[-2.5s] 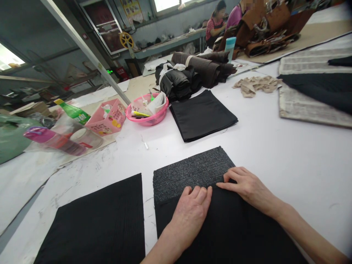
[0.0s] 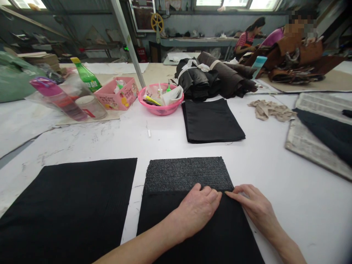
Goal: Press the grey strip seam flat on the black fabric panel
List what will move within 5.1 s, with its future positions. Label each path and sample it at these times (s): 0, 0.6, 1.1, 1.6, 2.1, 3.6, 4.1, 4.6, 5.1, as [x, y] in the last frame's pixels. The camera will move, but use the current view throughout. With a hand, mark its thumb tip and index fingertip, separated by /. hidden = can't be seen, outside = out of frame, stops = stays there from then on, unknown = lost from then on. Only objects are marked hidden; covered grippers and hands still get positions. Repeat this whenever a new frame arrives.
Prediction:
left hand: [217, 204]/[220, 196] [222, 204]/[226, 195] [221, 204]/[227, 195] [223, 203]/[228, 195] [226, 205]/[234, 195] [225, 206]/[235, 194] [225, 206]/[232, 194] [220, 207]/[227, 195] [201, 227]/[208, 214]
right hand: [240, 197]/[228, 193] [245, 197]/[233, 193] [242, 196]/[235, 192] [243, 197]/[235, 194] [245, 196]/[237, 193] [249, 200]/[238, 192] [251, 205]/[238, 192] [252, 205]/[240, 194] [233, 195]/[232, 195]

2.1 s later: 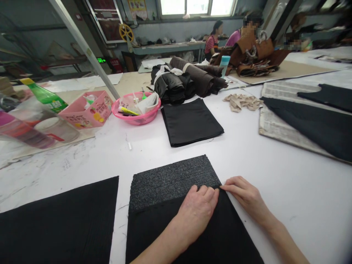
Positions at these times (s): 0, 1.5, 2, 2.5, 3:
left hand: [213, 202]/[219, 190] [213, 203]/[220, 189] [212, 204]/[218, 190] [208, 206]/[213, 192] [193, 232]/[198, 217]
right hand: [229, 188]/[222, 188] [233, 192]/[223, 186] [237, 196]/[223, 186] [237, 195]/[226, 188] [219, 191]/[218, 190]

